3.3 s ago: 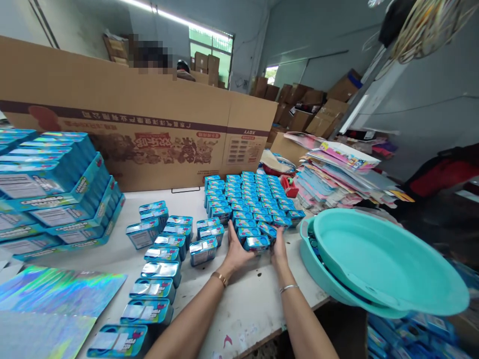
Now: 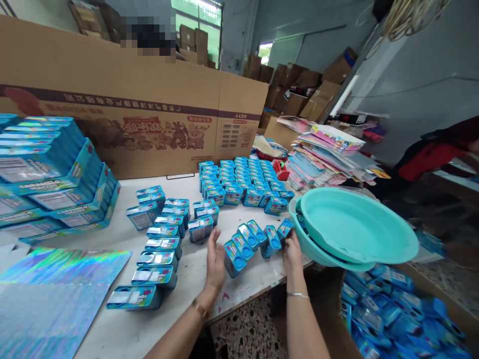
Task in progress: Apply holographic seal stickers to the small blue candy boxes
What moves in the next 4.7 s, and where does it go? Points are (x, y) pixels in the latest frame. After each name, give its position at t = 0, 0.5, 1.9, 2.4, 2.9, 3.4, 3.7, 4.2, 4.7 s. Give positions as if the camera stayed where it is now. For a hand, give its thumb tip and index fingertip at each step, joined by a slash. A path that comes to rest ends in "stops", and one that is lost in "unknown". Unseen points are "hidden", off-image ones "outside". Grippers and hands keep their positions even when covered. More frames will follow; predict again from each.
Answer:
small blue candy box: (285, 228) (281, 234) (255, 284) stops
small blue candy box: (271, 239) (271, 240) (246, 272) (240, 278) stops
small blue candy box: (256, 232) (257, 231) (241, 258) (236, 264) stops
small blue candy box: (249, 238) (249, 235) (237, 246) (229, 252) stops
small blue candy box: (242, 246) (242, 243) (233, 236) (225, 241) stops
small blue candy box: (234, 257) (232, 249) (232, 225) (224, 230) stops
holographic sticker sheet: (51, 299) (51, 299) (51, 299) (51, 299) outside outside outside hidden outside
left hand: (221, 240)/(217, 229) (244, 258)/(222, 235) (220, 218)/(229, 223) outside outside outside unknown

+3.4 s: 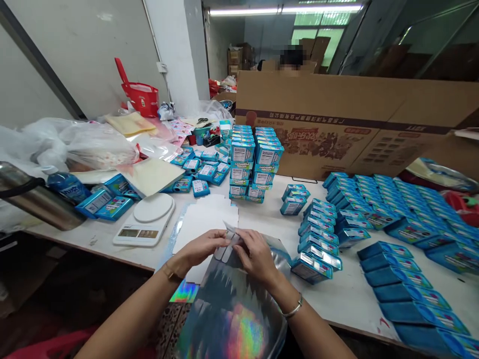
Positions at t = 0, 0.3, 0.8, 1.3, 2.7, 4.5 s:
holographic sticker sheet: (236, 304) (241, 313) (292, 356) (307, 348) (319, 333) (301, 324)
holographic seal sticker: hidden hidden hidden (308, 304) (309, 272) outside
left hand: (235, 244)/(234, 247) (235, 245)/(231, 263) (271, 273)/(258, 291) (280, 267)/(265, 285) (286, 267)/(288, 284) (278, 264)/(264, 281)
right hand: (236, 247)/(232, 232) (237, 260)/(231, 247) (287, 300)/(279, 302) (330, 347)/(316, 349) (329, 305)/(318, 305) (428, 288)/outside

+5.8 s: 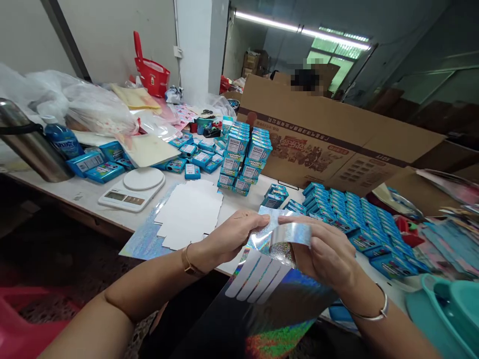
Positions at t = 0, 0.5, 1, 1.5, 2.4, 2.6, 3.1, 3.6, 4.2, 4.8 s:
holographic sticker sheet: (269, 294) (288, 267) (230, 247) (206, 221) stops
holographic seal sticker: hidden hidden (413, 271) (420, 292) (427, 313) (425, 312) (467, 338) (434, 322) (401, 306) (425, 320)
holographic seal sticker: (290, 233) (332, 251) (377, 271) (350, 288) (381, 351) (375, 349) (360, 343) (378, 354) (376, 358) (371, 350)
left hand: (277, 221)/(265, 233) (266, 211)/(251, 227) (220, 187)/(214, 192) (231, 193)/(225, 182) outside/(371, 344) (372, 356)/(359, 337) (372, 356)/(362, 340) (382, 358)/(367, 332) outside/(368, 331) (378, 354)/(363, 329)

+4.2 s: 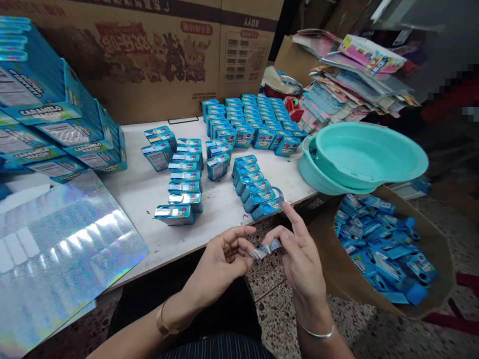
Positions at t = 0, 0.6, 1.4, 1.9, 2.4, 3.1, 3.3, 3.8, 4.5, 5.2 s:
holographic seal sticker: (276, 192) (288, 195) (288, 189) (284, 169) (285, 171) (283, 183) (266, 220) (256, 225) (257, 199) (259, 199)
holographic seal sticker: (264, 250) (260, 248) (264, 224) (266, 207) (267, 208) (263, 208) (263, 208) (263, 208) hidden hidden
left hand: (260, 262)/(257, 233) (260, 254)/(255, 232) (260, 224)/(258, 207) (257, 208)/(250, 187) (261, 208)/(245, 186) (254, 217)/(246, 196) (253, 219)/(250, 195) (253, 217)/(252, 215) (252, 200)/(246, 203) (257, 203)/(247, 207)
right hand: (285, 229)/(283, 203) (272, 239)/(300, 203) (275, 220)/(297, 195) (277, 202)/(291, 178) (275, 202)/(291, 178) (290, 216)/(286, 202) (279, 229)/(270, 223) (270, 227)/(267, 227) (266, 193)/(266, 197) (272, 192)/(267, 179)

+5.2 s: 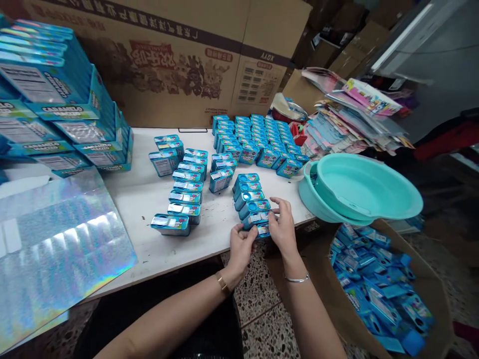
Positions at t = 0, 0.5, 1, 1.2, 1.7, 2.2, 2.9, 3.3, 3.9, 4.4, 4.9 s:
small blue candy box: (262, 231) (262, 231) (255, 237) (256, 239) (259, 243) (243, 237) (152, 186) (159, 184) stops
small blue candy box: (257, 219) (256, 219) (252, 223) (255, 223) (256, 230) (237, 219) (151, 170) (159, 170) stops
holographic sticker sheet: (54, 249) (54, 249) (54, 249) (54, 249) (54, 249) (54, 249) (54, 249) (52, 272) (109, 326) outside outside
left hand: (256, 223)/(245, 224) (258, 227)/(245, 221) (240, 250)/(235, 228) (219, 261)/(218, 237) (179, 231)/(159, 209) (195, 234)/(174, 211) outside outside outside/(33, 304) outside/(118, 353) outside/(130, 346)
right hand: (272, 213)/(268, 199) (262, 210)/(263, 199) (249, 244)/(256, 214) (264, 239)/(254, 222) (264, 246)/(255, 230) (241, 237)/(237, 201) (147, 192)/(134, 168) (66, 202)/(85, 183) (165, 247)/(169, 219) (116, 335)/(70, 335) (132, 329)/(86, 344)

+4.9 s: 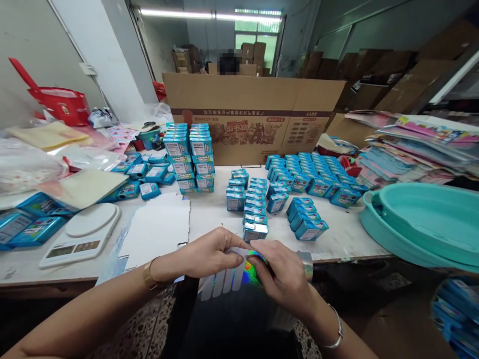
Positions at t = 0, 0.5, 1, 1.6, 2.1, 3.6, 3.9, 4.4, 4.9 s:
holographic sticker sheet: (243, 311) (241, 305) (239, 304) (241, 307) (242, 295) (270, 292) stops
holographic seal sticker: (256, 256) (254, 253) (260, 211) (265, 229) (273, 205) (317, 194) (320, 202) (323, 205) (338, 203)
holographic seal sticker: hidden hidden hidden hidden (260, 242) (307, 216) (308, 222) (309, 222) (314, 225)
left hand: (245, 265)/(254, 271) (240, 250)/(249, 255) (240, 258)/(256, 253) (244, 258)/(258, 256) (241, 241)/(252, 236) (301, 218)/(299, 227) (306, 214)/(301, 227) (309, 214)/(302, 226) (307, 223)/(298, 231)
right hand: (256, 260)/(248, 248) (267, 279)/(258, 276) (259, 244)/(250, 227) (262, 253)/(256, 251) (266, 245)/(261, 229) (316, 212)/(316, 217) (316, 218)/(316, 223) (317, 221)/(317, 226) (329, 219)/(333, 208)

